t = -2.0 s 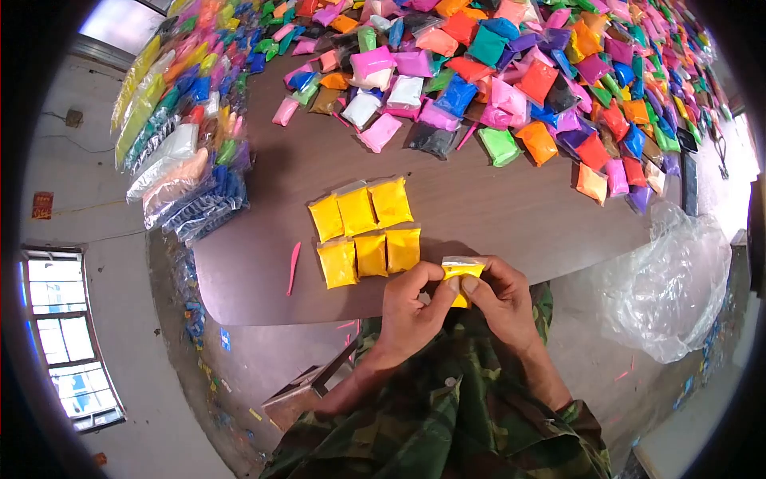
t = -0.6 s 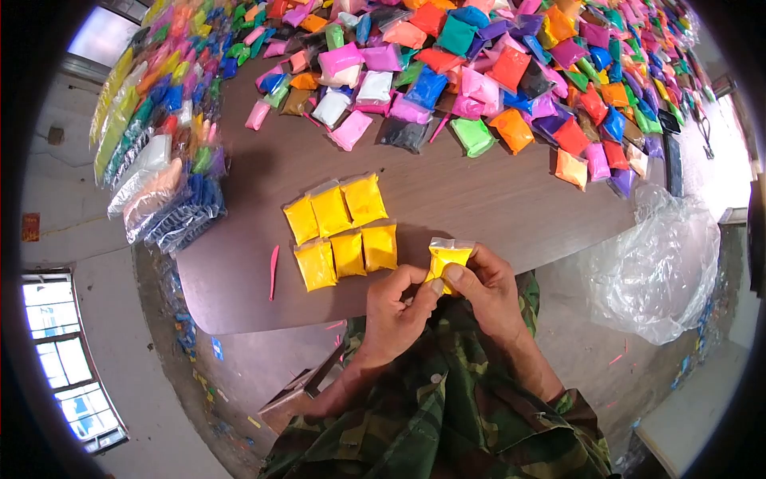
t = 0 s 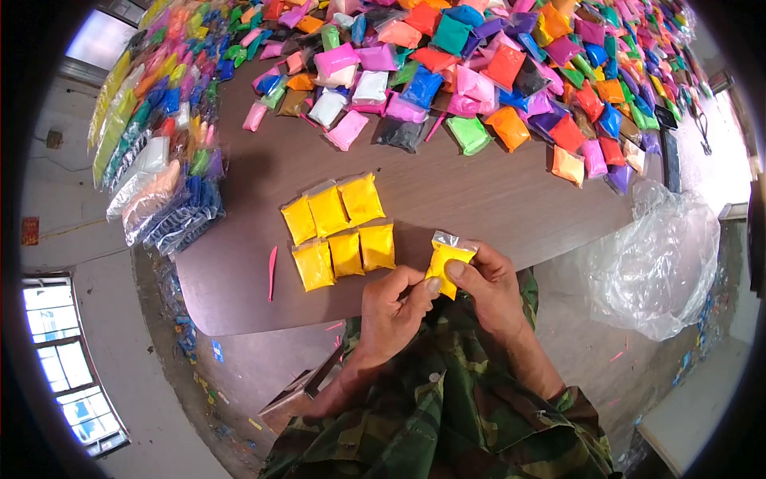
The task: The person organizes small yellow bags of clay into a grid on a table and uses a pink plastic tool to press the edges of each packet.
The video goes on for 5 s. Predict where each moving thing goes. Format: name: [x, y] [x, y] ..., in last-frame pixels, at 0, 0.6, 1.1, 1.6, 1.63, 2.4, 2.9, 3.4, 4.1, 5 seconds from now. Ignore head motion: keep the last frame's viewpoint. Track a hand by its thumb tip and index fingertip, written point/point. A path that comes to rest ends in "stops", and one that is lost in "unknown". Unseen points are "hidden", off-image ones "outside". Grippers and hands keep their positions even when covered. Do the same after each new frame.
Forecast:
right hand: [452, 265]/[445, 247] [457, 259]/[453, 240] [460, 256]/[454, 239] [462, 253]/[458, 240] [462, 252]/[457, 240] [460, 250]/[458, 238] [462, 250]/[458, 238] [462, 251]/[458, 240] [468, 245]/[460, 243] [457, 267]/[450, 262]

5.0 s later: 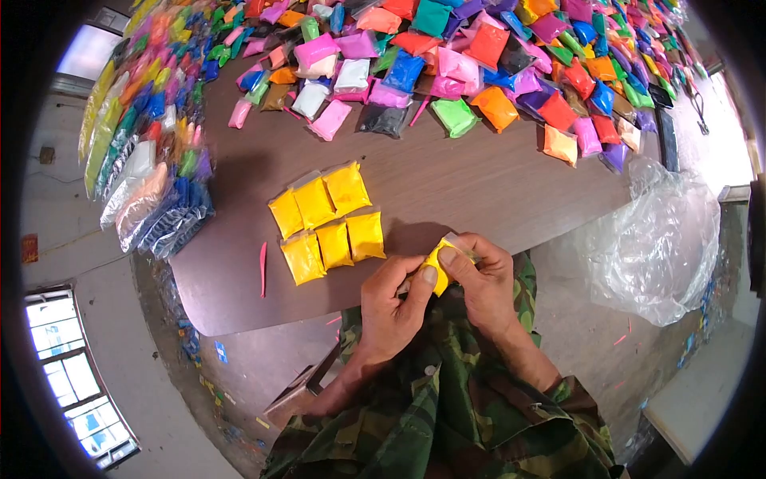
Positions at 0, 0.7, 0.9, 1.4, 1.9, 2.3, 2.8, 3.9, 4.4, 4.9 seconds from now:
yellow clay packet: [440, 263] [437, 263] [437, 269] [438, 290] [480, 277] [505, 248] [558, 245] [493, 236] [475, 238] [472, 243]
left hand: [428, 272]/[424, 265] [421, 258]/[419, 256] [434, 273]/[427, 265] [438, 304]/[430, 289] [467, 287]/[467, 271] [494, 276]/[497, 257] [566, 287]/[553, 276] [486, 253]/[479, 253] [470, 242]/[461, 240] [471, 246]/[461, 241]
right hand: [446, 253]/[438, 249] [451, 273]/[447, 258] [455, 271]/[447, 262] [460, 296]/[448, 284] [500, 310]/[486, 289] [529, 273]/[519, 250] [552, 247]/[540, 224] [510, 240]/[496, 234] [490, 249]/[479, 240] [490, 248]/[479, 239]

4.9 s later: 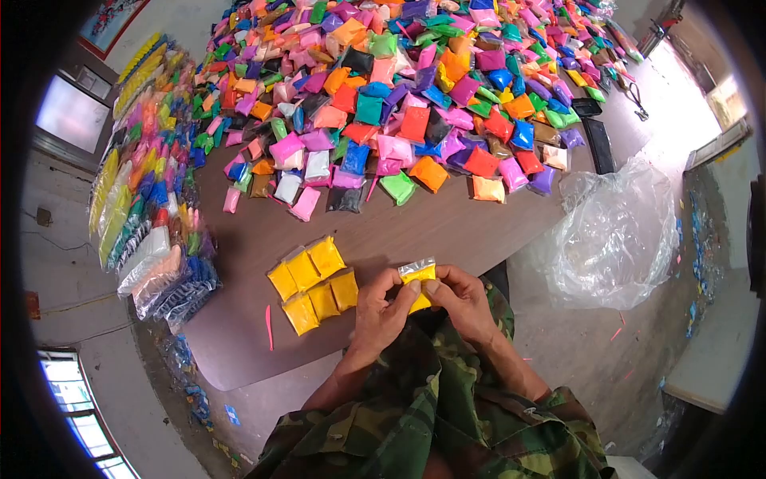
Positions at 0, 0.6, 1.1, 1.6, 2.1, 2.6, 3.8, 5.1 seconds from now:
yellow clay packet: [418, 283] [418, 283] [420, 281] [421, 283] [425, 285] [437, 248] [415, 259] [425, 249]
left hand: [416, 285]/[411, 283] [419, 292]/[412, 288] [421, 292]/[414, 292] [416, 289]/[412, 289] [421, 293]/[418, 291] [404, 301]/[399, 288] [405, 304]/[402, 298] [408, 304]/[404, 298]
right hand: [429, 284]/[423, 279] [430, 284]/[423, 279] [431, 282]/[425, 278] [429, 281]/[424, 278] [431, 283]/[426, 276] [434, 260]/[442, 245] [426, 291]/[420, 261] [435, 292]/[430, 258]

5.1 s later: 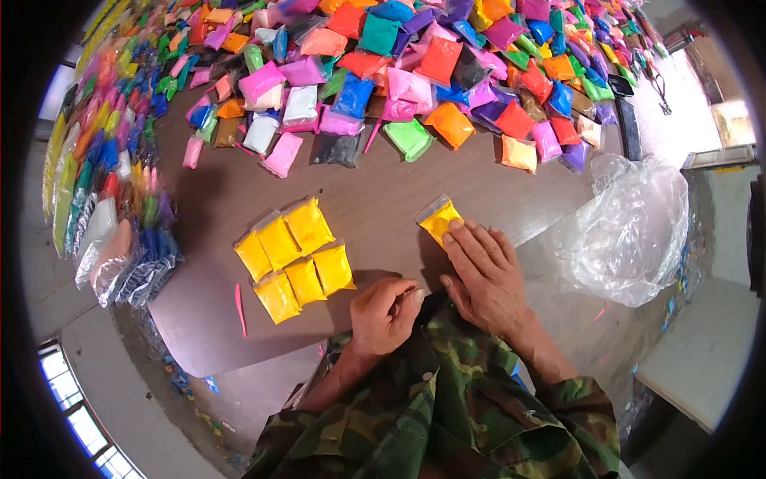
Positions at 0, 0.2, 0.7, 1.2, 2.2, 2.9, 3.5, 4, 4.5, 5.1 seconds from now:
yellow clay packet: [443, 224] [442, 222] [444, 224] [441, 220] [441, 236] [459, 246] [460, 249] [460, 245] [461, 249] [462, 252]
pink plastic tool: [241, 310] [241, 310] [241, 310] [241, 310] [230, 306] [430, 246] [430, 211] [428, 233] [419, 244] [433, 251]
left hand: [416, 292]/[412, 285] [417, 292]/[412, 283] [419, 294]/[412, 286] [417, 293]/[412, 284] [228, 313]/[225, 312] [436, 254]/[433, 245] [438, 220]/[432, 216] [432, 240]/[426, 236] [424, 253]/[419, 249] [437, 258]/[434, 251]
right hand: [451, 278]/[450, 238] [449, 277]/[446, 237] [445, 281]/[448, 238] [438, 273]/[440, 229] [442, 273]/[441, 244] [458, 275]/[458, 258] [459, 274]/[461, 260] [458, 275]/[460, 258] [451, 282]/[457, 258] [460, 288]/[467, 266]

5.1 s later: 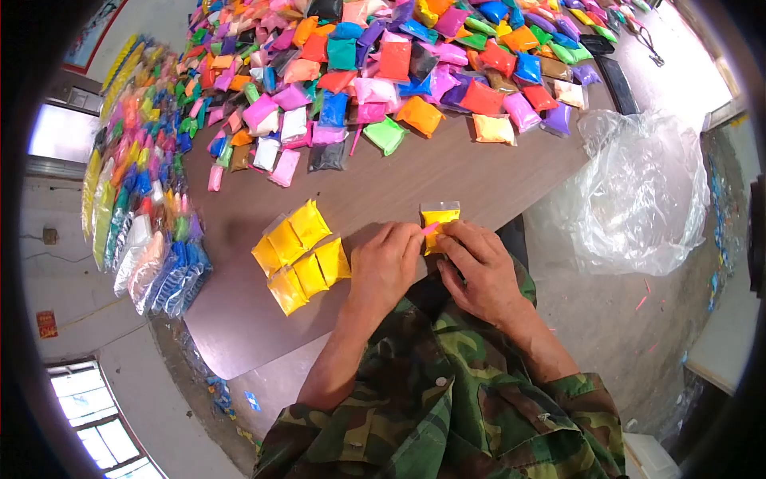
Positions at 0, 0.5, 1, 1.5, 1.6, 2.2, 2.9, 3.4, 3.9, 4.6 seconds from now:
pink plastic tool: [420, 235] [419, 230] [409, 214] [410, 240] [391, 226] [411, 247] [399, 244] [393, 243] [400, 223] [421, 229]
left hand: [417, 237]/[414, 230] [419, 230]/[414, 229] [410, 219]/[405, 217] [410, 242]/[405, 240] [396, 229]/[391, 229] [411, 250]/[406, 248] [400, 246]/[393, 246] [396, 245]/[390, 244] [403, 226]/[400, 224] [422, 234]/[418, 231]

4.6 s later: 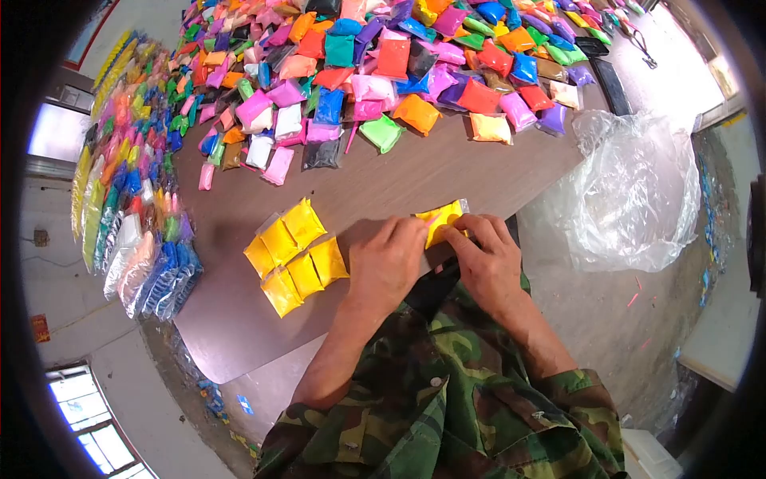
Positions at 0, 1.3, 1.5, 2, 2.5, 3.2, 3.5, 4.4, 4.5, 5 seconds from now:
yellow clay packet: [440, 223] [447, 222] [441, 223] [439, 224] [433, 225] [426, 227] stops
pink plastic tool: [421, 226] [438, 204] [416, 206] [408, 222] [403, 259] [228, 299] [233, 295] stops
left hand: [421, 233]/[417, 229] [437, 207]/[433, 202] [415, 215]/[410, 210] [407, 228]/[403, 226] [399, 268]/[395, 265] [227, 304]/[230, 304] [231, 300]/[234, 300] stops
right hand: [463, 248]/[450, 230] [462, 248]/[454, 229] [461, 250]/[453, 231] [453, 250]/[445, 231] [442, 250]/[442, 235] [426, 262]/[423, 234] [422, 262]/[420, 233] [415, 264]/[420, 230] [418, 266]/[423, 231] [443, 246]/[448, 216]

